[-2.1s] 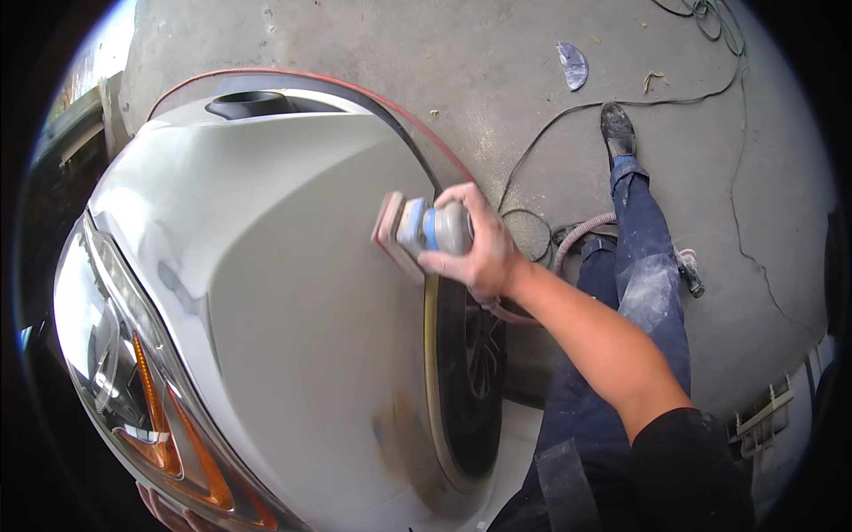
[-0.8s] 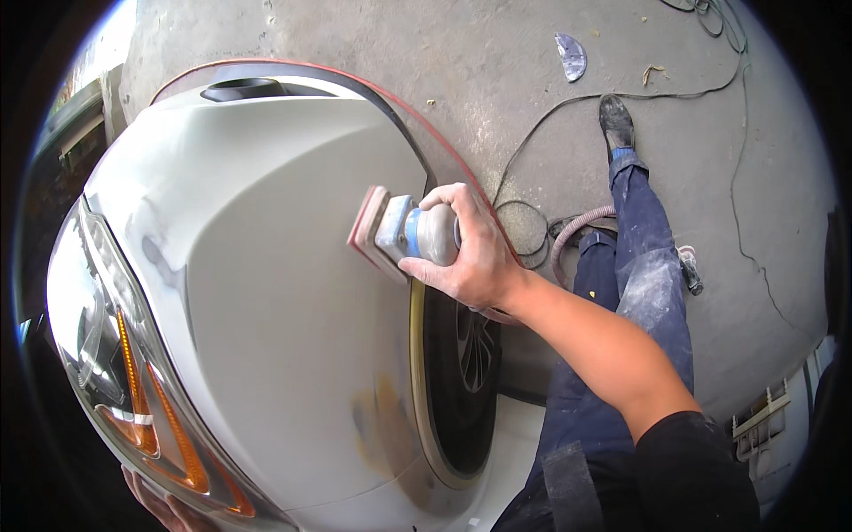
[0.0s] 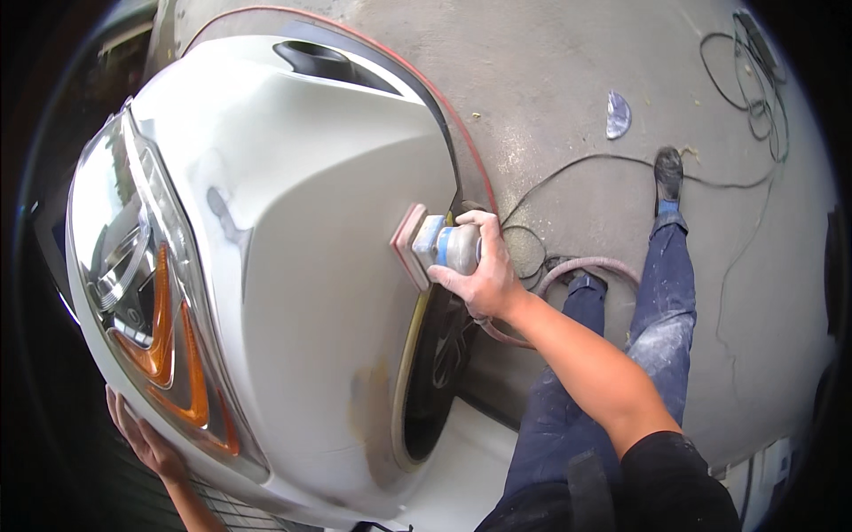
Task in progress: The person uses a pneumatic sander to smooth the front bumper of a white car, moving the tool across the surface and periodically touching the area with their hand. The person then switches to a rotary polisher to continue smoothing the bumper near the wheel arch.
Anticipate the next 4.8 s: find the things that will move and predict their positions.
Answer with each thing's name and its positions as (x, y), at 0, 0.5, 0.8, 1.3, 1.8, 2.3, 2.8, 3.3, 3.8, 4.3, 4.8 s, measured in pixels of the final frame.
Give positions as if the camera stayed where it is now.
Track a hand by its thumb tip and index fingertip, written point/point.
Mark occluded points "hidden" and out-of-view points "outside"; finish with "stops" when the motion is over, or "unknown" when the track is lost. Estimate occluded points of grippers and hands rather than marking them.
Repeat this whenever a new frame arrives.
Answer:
blue and silver pneumatic sander: (439, 246) (471, 206) (457, 234) (431, 228) (426, 228) (428, 228) (426, 226) (419, 206) (425, 217) (394, 277) (448, 178)
red air hose: (503, 338) (502, 311) (526, 280) (512, 275) (503, 271) (501, 258) (512, 282) (523, 307) (520, 322) (522, 348) (527, 300)
left hand: (136, 421)/(115, 392) (131, 429)/(117, 414) (145, 451)/(129, 445) (526, 222)/(500, 207) (533, 195)/(506, 181) (535, 192)/(507, 180) (534, 190)/(505, 180) (480, 229)/(449, 229) (483, 246)/(455, 254) (469, 264)/(449, 264) (480, 224)/(470, 231)
right hand: (436, 272)/(462, 220) (476, 236)/(493, 190) (484, 251)/(471, 214) (465, 252)/(450, 247) (461, 248)/(448, 246) (464, 249)/(448, 243) (461, 247)/(449, 244) (435, 245)/(441, 202) (434, 253)/(448, 206) (424, 296)/(439, 244) (454, 191)/(467, 156)

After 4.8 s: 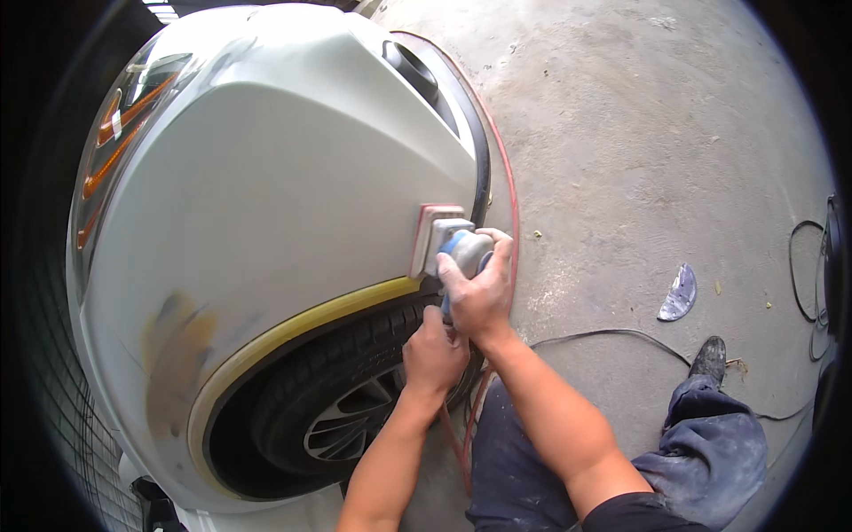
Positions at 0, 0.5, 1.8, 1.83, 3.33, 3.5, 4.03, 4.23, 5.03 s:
blue and silver pneumatic sander: (451, 246) (411, 255) (442, 233) (443, 229) (448, 205) (445, 203) (454, 191) (427, 220) (440, 173)
red air hose: (454, 439) (442, 450) (452, 396) (452, 389) (455, 381) (452, 382) (453, 378) (450, 392) (455, 352)
left hand: (460, 324)/(443, 324) (442, 331)/(415, 332) (65, 346)/(71, 331) (66, 344)/(72, 329) (65, 338)/(73, 326) stops
right hand: (443, 257)/(482, 232) (399, 273)/(447, 238) (432, 237)/(475, 206) (432, 236)/(475, 203) (435, 219)/(479, 187) (432, 214)/(479, 185) (436, 203)/(486, 176) (415, 235)/(464, 196) (427, 190)/(472, 155)

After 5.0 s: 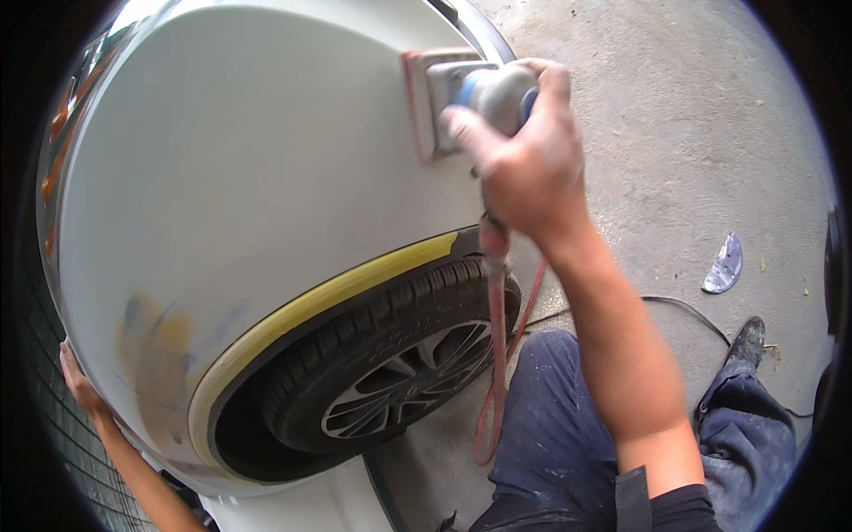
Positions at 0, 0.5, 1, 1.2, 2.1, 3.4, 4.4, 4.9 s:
blue and silver pneumatic sander: (473, 101) (469, 162) (477, 199) (465, 198) (507, 194) (488, 87) (463, 51) (477, 110)
red air hose: (498, 339) (474, 380) (477, 386) (479, 400) (512, 383) (526, 337) (517, 328) (549, 364)
right hand: (457, 123)/(514, 80) (447, 190)/(510, 141) (455, 223)/(516, 177) (446, 225)/(508, 178) (499, 205)/(538, 178) (489, 73)/(523, 70) (468, 43)/(525, 35) (485, 97)/(529, 79)

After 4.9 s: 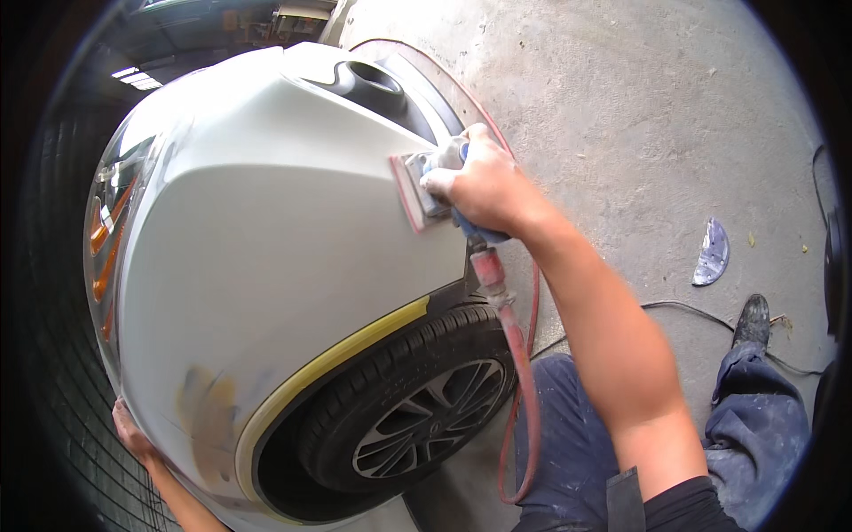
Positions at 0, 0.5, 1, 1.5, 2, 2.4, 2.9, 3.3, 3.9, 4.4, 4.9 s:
blue and silver pneumatic sander: (431, 185) (542, 206) (538, 210) (539, 214) (544, 222) (544, 220) (542, 213) (539, 185) (546, 165) (410, 63) (283, 207)
red air hose: (527, 386) (488, 366) (492, 368) (494, 374) (502, 383) (519, 332) (504, 372) (502, 355) (549, 355) (512, 406) (393, 459)
left hand: (117, 406)/(124, 397) (219, 379)/(187, 338) (426, 259)/(349, 216) (480, 278)/(432, 230) (448, 270)/(371, 259) (486, 269)/(423, 242) (363, 337)/(312, 294) (206, 381)/(166, 353) (214, 365)/(171, 337) (220, 370)/(200, 357) (450, 291)/(399, 270)
right hand: (431, 176)/(473, 142) (539, 204)/(567, 199) (535, 209)/(555, 200) (535, 213)/(556, 204) (544, 219)/(567, 212) (543, 216)/(567, 209) (540, 216)/(562, 206) (540, 188)/(560, 176) (587, 158)/(552, 163) (424, 54)/(431, 42) (266, 255)/(224, 181)

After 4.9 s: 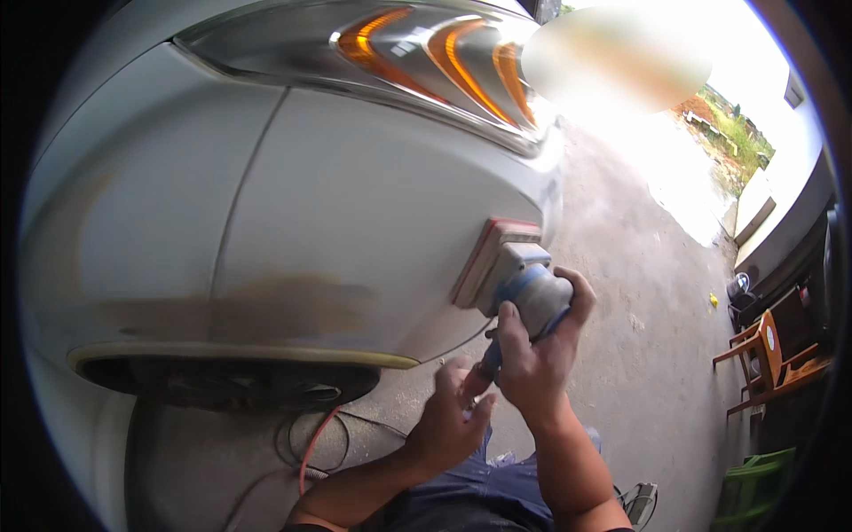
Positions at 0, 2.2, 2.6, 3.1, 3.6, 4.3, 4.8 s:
blue and silver pneumatic sander: (515, 283) (577, 211) (569, 221) (575, 214) (574, 211) (552, 268) (553, 266)
red air hose: (314, 439) (573, 312) (590, 303) (575, 352) (572, 344) (563, 341) (559, 333)
right hand: (510, 312)/(561, 271) (575, 217)/(591, 203) (567, 241)/(591, 211) (579, 219)/(590, 210) (577, 214)/(591, 209) (541, 295)/(574, 268) (543, 293)/(577, 265)

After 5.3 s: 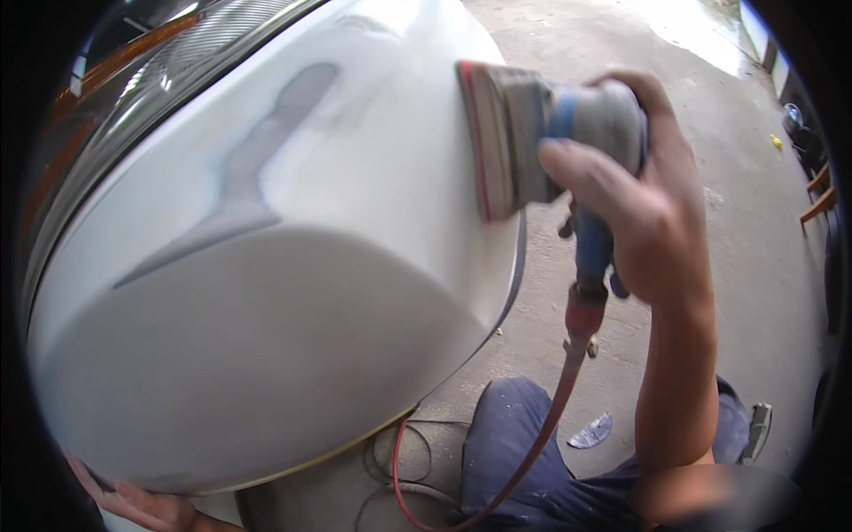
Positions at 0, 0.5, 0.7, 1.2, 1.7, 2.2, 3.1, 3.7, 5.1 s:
blue and silver pneumatic sander: (550, 137) (541, 129) (494, 131) (515, 269) (395, 273) (417, 292) (605, 322) hidden (731, 239)
red air hose: (543, 436) (545, 471) (549, 486) (556, 492) outside outside (585, 493) (608, 138) (554, 359)
right hand: (539, 175)/(580, 91) (523, 180)/(573, 82) (504, 191)/(560, 63) (494, 322)/(557, 236) (444, 396)/(502, 227) (465, 372)/(517, 245) (628, 315)/(574, 276) (630, 311)/(593, 288) (745, 232)/(741, 232)

